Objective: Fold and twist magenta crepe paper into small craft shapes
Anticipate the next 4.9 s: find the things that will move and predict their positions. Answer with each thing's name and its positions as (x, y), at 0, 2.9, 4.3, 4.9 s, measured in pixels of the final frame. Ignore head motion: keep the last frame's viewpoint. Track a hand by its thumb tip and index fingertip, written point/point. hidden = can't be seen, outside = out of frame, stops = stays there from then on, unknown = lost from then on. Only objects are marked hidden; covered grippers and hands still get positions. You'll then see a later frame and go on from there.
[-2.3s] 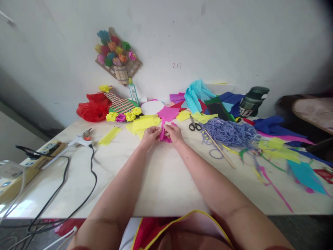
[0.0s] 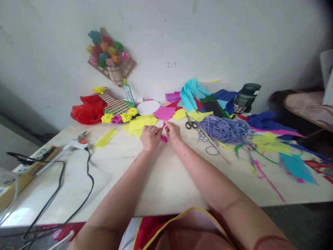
magenta crepe paper strip: (163, 134) (154, 132) stops
left hand: (162, 128)/(161, 131) (144, 126)/(144, 129) (152, 125)/(153, 130) (154, 126)/(155, 129)

